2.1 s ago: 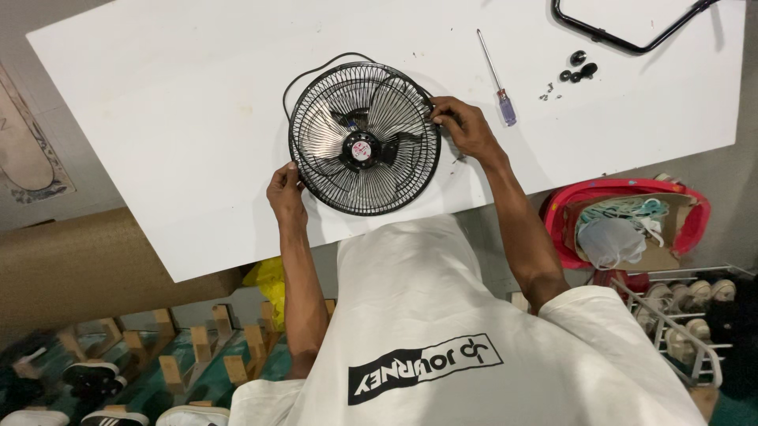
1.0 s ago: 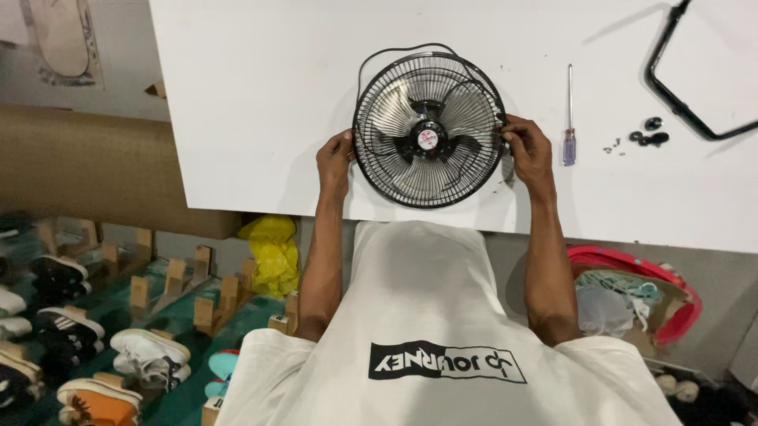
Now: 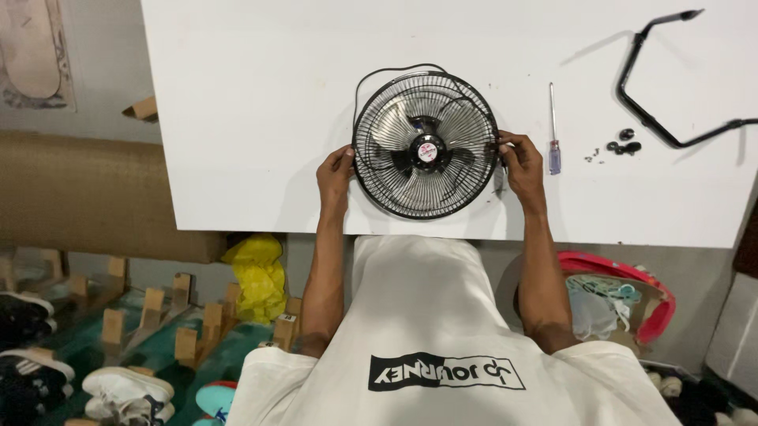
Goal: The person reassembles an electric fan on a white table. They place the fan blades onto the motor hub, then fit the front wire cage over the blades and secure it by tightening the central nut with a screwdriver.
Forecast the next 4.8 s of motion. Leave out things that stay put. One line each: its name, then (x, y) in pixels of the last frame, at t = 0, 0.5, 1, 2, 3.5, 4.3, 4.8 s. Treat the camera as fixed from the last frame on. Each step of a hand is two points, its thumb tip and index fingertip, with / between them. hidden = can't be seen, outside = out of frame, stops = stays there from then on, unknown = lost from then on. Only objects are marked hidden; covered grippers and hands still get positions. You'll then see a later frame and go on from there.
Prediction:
black wire-cage fan head: (425, 146) (437, 144) (482, 149) stops
small metal screw: hidden hidden hidden hidden (650, 142) (604, 191) (590, 195)
left hand: (351, 151)/(353, 147) (353, 147)/(357, 143) (371, 147)/(367, 135) (525, 222)/(536, 214) (593, 170)/(587, 160) (620, 199)/(619, 187) (598, 206)/(600, 193)
right hand: (501, 145)/(500, 140) (529, 152)/(524, 146) (554, 198)/(542, 194) (582, 238)/(563, 233) (649, 145)/(647, 143) (609, 189)/(592, 183) (593, 194)/(582, 193)

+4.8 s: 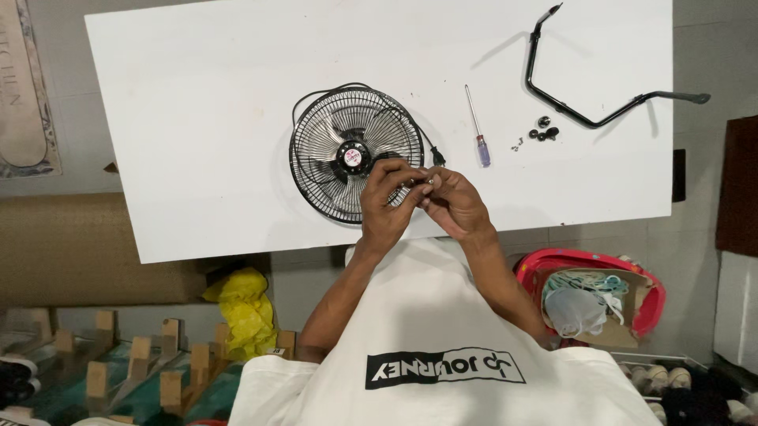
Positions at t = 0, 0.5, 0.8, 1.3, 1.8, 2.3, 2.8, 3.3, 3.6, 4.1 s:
small metal screw: (426, 179) (425, 184) (404, 182) (401, 181) (443, 201) (446, 194) (448, 195) (443, 197) (437, 204) (434, 208)
left hand: (427, 187)/(422, 174) (418, 194)/(420, 183) (399, 186)/(400, 176) (381, 188)/(393, 185) (440, 205)/(437, 195) (396, 184)/(398, 150) (373, 179)/(386, 150) (437, 213)/(430, 194) (435, 216)/(433, 205) (435, 215)/(431, 204)
right hand: (438, 179)/(428, 179) (434, 182)/(421, 184) (452, 176)/(414, 180) (461, 166)/(411, 169) (487, 151)/(434, 122) (490, 148)/(438, 118) (491, 149)/(442, 119) (485, 150)/(439, 122) (470, 155)/(422, 132) (457, 174)/(424, 163)

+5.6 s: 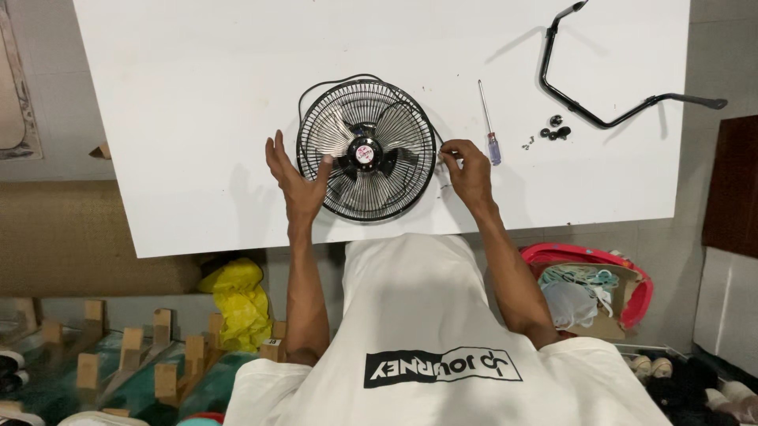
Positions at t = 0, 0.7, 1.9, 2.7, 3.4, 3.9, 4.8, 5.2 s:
purple-handled screwdriver: (488, 124) (488, 124) (488, 124) (488, 124) (488, 125) (499, 132) (483, 148) (480, 147)
left hand: (331, 157)/(277, 133) (341, 170)/(298, 137) (343, 167)/(298, 134) (344, 167)/(299, 134) (341, 169)/(298, 137) (339, 162)/(293, 127) (346, 165)/(296, 135) (347, 164)/(297, 132)
right hand: (443, 155)/(445, 148) (439, 153)/(438, 151) (445, 153)/(440, 144) (447, 157)/(437, 145) (483, 149)/(499, 146) (508, 153)/(520, 150) (506, 156)/(507, 144) (497, 155)/(499, 143)

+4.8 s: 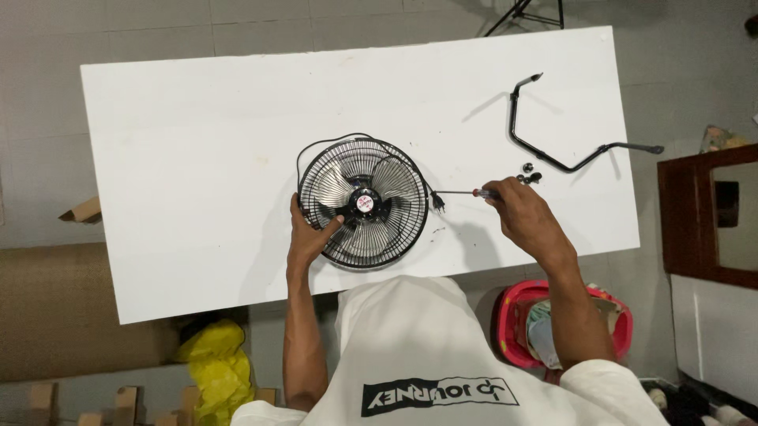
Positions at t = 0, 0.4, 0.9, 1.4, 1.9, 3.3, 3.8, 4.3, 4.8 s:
purple-handled screwdriver: (469, 193) (466, 192) (459, 191) (459, 191) (458, 192) (449, 194) stops
right hand: (488, 199)/(488, 188) (480, 198)/(480, 188) (472, 198)/(470, 188) (472, 197)/(472, 187) (474, 199)/(467, 190) (470, 201)/(454, 190) (447, 192)/(461, 188) (434, 195)/(468, 202) (441, 194)/(462, 170)

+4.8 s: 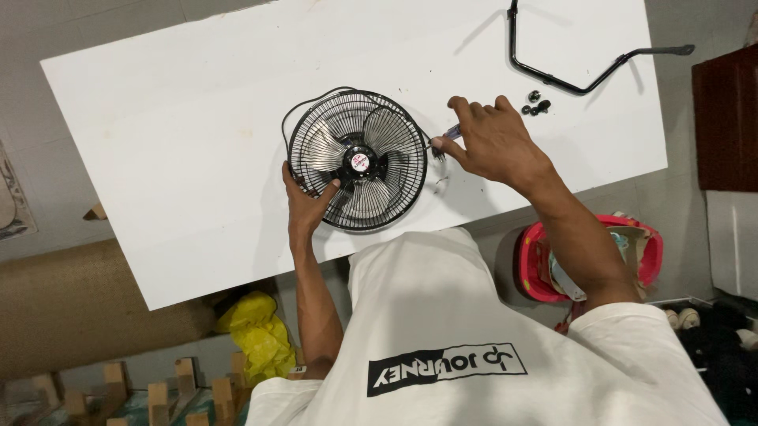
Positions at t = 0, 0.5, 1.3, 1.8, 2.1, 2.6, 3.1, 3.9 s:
right hand: (437, 144)/(459, 112) (465, 148)/(461, 142) (450, 152)/(456, 142) (443, 145)/(465, 141) (438, 154)/(472, 152) (437, 144)/(469, 135) (465, 151)/(458, 142) (439, 152)/(459, 146)

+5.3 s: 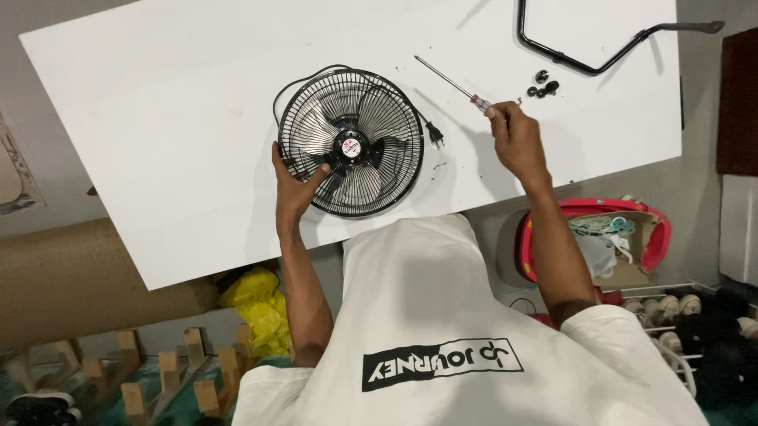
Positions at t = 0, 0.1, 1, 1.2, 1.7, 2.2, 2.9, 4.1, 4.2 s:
purple-handled screwdriver: (467, 93) (463, 99) (439, 116) (441, 116) (444, 111) stops
small metal screw: hidden hidden (516, 109) (516, 109) (516, 109) (516, 109) (510, 106) (457, 154) (451, 157)
left hand: (329, 168)/(274, 143) (329, 167)/(273, 145) (326, 164)/(273, 148) (327, 163)/(272, 150) (326, 150)/(269, 136) (445, 159)/(444, 135) (481, 161)/(478, 139) (464, 161)/(460, 152) (452, 165)/(451, 158)
right hand: (490, 111)/(493, 115) (484, 118)/(485, 120) (450, 141)/(461, 140) (448, 141)/(459, 140) (463, 140)/(478, 128) (518, 119)/(527, 111) (516, 111)/(518, 105) (466, 159)/(470, 139) (460, 161)/(462, 143)

